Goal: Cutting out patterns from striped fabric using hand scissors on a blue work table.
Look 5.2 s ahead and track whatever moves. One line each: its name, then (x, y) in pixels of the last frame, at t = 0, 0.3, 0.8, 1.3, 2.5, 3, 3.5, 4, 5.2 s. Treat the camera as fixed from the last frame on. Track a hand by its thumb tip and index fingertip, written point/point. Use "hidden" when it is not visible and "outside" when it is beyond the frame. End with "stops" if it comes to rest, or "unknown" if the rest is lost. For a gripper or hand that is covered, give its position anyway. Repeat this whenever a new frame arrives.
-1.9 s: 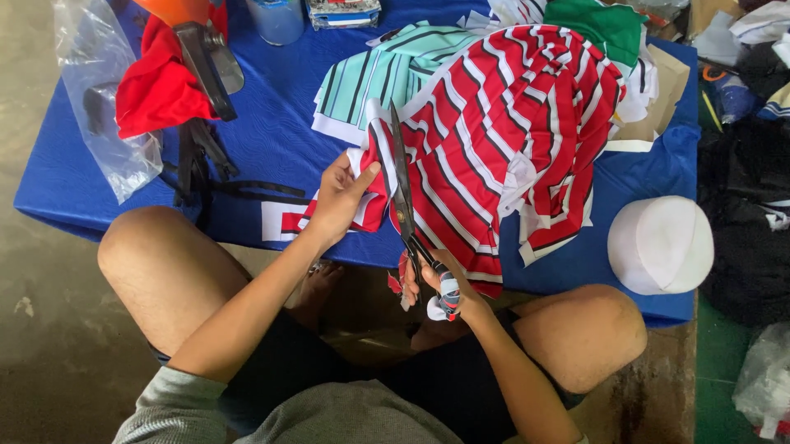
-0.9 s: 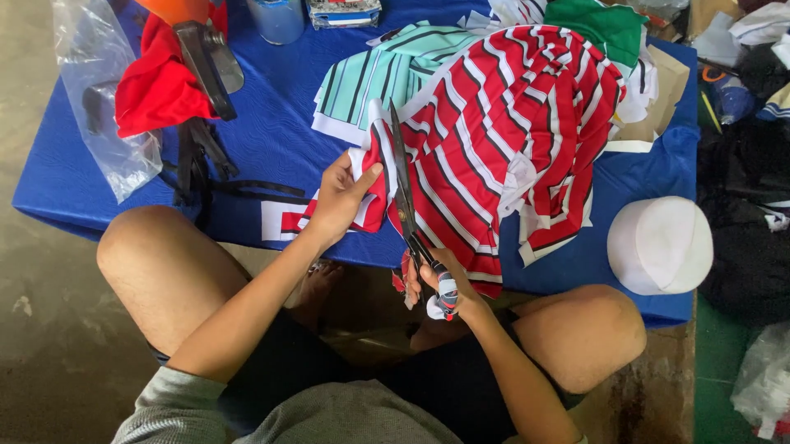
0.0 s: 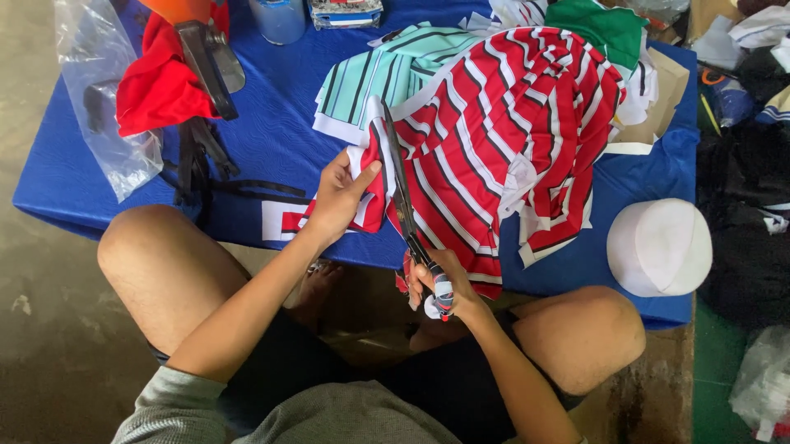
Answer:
large black scissors: (406, 224) (405, 226) (430, 223) (456, 198) (454, 190) (457, 189) (439, 196) (407, 210) (384, 218)
red and white fabric strip: (368, 203) (351, 190) (360, 209) (315, 199) (315, 199) (318, 214) (319, 198) (317, 212) (344, 173)
left hand: (383, 160)/(379, 157) (334, 142)/(328, 136) (385, 179)/(380, 150) (407, 216)/(396, 207) (290, 290)/(342, 356) (349, 159)/(340, 146) (324, 124)/(331, 130) (352, 161)/(340, 146) (329, 142)/(334, 144)
right hand: (408, 267)/(413, 291) (417, 261)/(409, 281) (482, 244)/(451, 283) (511, 228)/(465, 260) (447, 208)/(433, 227) (436, 214)/(430, 228) (419, 242)/(427, 236) (392, 248)/(404, 258) (397, 263)/(389, 274)

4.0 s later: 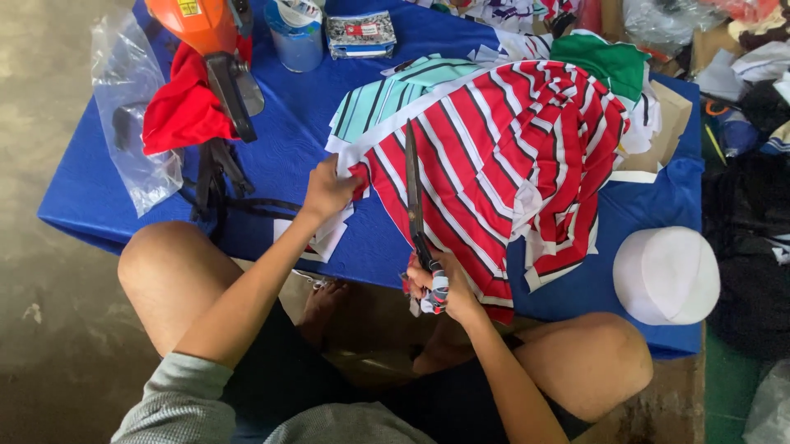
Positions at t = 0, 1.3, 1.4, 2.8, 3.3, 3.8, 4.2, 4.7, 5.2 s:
large black scissors: (417, 228) (394, 235) (399, 232) (404, 230) (405, 230) (405, 228) (404, 227) (404, 227) (410, 229)
large red striped fabric: (500, 166) (507, 170) (510, 171) (514, 169) (514, 171) (511, 170) (511, 170) (510, 170) (517, 169)
red and white fabric strip: (328, 228) (357, 191) (364, 185) (371, 187) (370, 188) (371, 187) (371, 186) (370, 187) (380, 189)
left hand: (365, 179)/(354, 165) (345, 162)/(349, 163) (374, 163)/(366, 171) (374, 180)/(373, 187) (371, 180)/(370, 190) (370, 180)/(369, 190) (370, 180)/(368, 193) (369, 179)/(368, 193) (385, 181)/(380, 203)
right hand: (401, 265)/(413, 276) (406, 281)/(397, 292) (411, 280)/(401, 287) (414, 278)/(409, 281) (416, 279)/(411, 284) (416, 278)/(414, 288) (414, 276)/(416, 292) (408, 275)/(417, 298) (419, 277)/(411, 286)

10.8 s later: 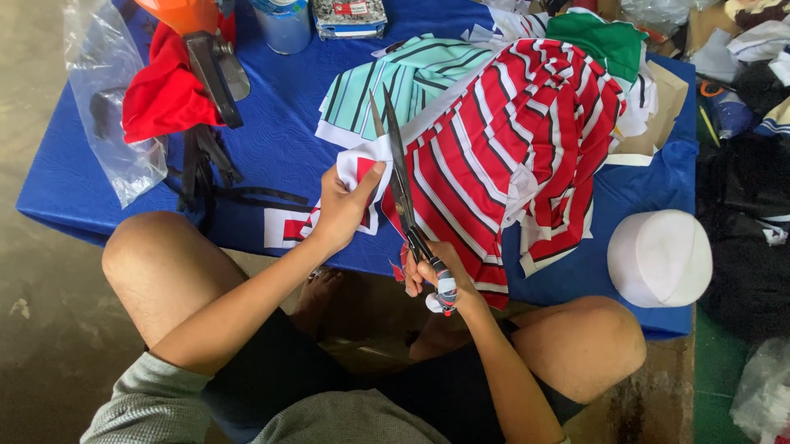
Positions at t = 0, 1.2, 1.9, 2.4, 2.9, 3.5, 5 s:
large black scissors: (405, 207) (409, 205) (410, 205) (446, 202) (473, 195) (469, 187) (479, 183)
large red striped fabric: (506, 152) (508, 150) (510, 151) (514, 156) (513, 158) (464, 142) (447, 140)
red and white fabric strip: (364, 173) (370, 174) (372, 175) (333, 178) (311, 143) stops
left hand: (384, 166)/(372, 182) (392, 168)/(382, 183) (392, 172)/(381, 185) (322, 126)/(288, 115) (385, 174)/(383, 170) (397, 158)/(391, 131) (366, 191)/(332, 154)
right hand: (418, 266)/(412, 274) (416, 264)/(414, 273) (416, 263)/(414, 271) (439, 235)/(432, 258) (467, 223)/(451, 239) (433, 251)/(442, 240) (458, 211)/(458, 218)

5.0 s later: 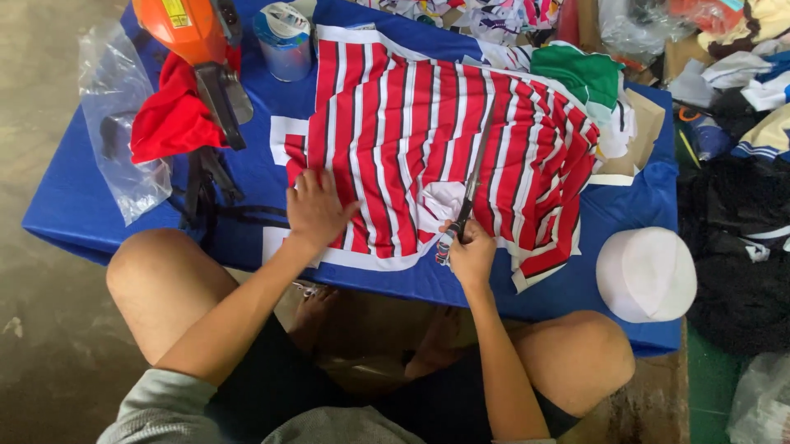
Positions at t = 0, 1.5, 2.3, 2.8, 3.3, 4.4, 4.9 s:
large black scissors: (468, 200) (468, 194) (465, 195) (467, 190) (471, 239) stops
red and white fabric strip: (288, 148) (311, 189) (304, 145) (323, 148) (371, 216) (415, 211) hidden
left hand: (361, 208)/(328, 173) (316, 231)/(315, 181) (298, 131)/(302, 112) (331, 141)/(331, 135) (383, 200)/(391, 180) (409, 199)/(410, 202) (412, 141)/(417, 139)
right hand: (449, 227)/(448, 234) (444, 223)/(455, 231) (447, 235)/(457, 239) (455, 228)/(466, 224) (391, 217)/(396, 220) (410, 215)/(414, 203) (438, 170)/(444, 145)

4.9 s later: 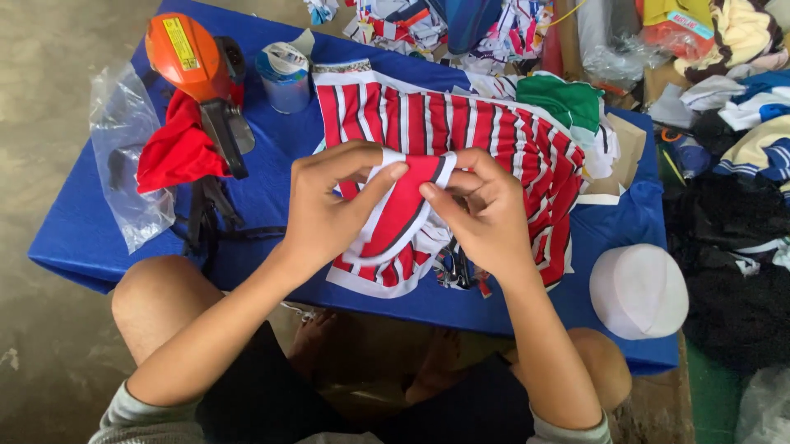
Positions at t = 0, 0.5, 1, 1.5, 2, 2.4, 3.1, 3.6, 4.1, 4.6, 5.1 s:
red and white fabric strip: (401, 203) (428, 165) (412, 205) (410, 221) (430, 206) (433, 210) (429, 224) (385, 228) (395, 222) (398, 227) (387, 222)
left hand: (402, 168)/(406, 166) (420, 134)/(416, 117) (401, 176)/(396, 165) (411, 213)/(390, 170) (435, 252)/(423, 258) (423, 252)/(403, 290) (428, 250)/(412, 279) (397, 212)/(396, 220) (387, 220)/(387, 215) (401, 234)/(374, 180) (387, 200)/(391, 205)
right hand: (428, 194)/(433, 171) (441, 181)/(458, 122) (430, 200)/(434, 184) (443, 198)/(438, 196) (467, 179)/(453, 179) (470, 180)/(461, 179) (460, 176)/(469, 161) (406, 220)/(401, 203) (409, 217)/(406, 203) (411, 217)/(408, 202) (401, 211)/(415, 175)

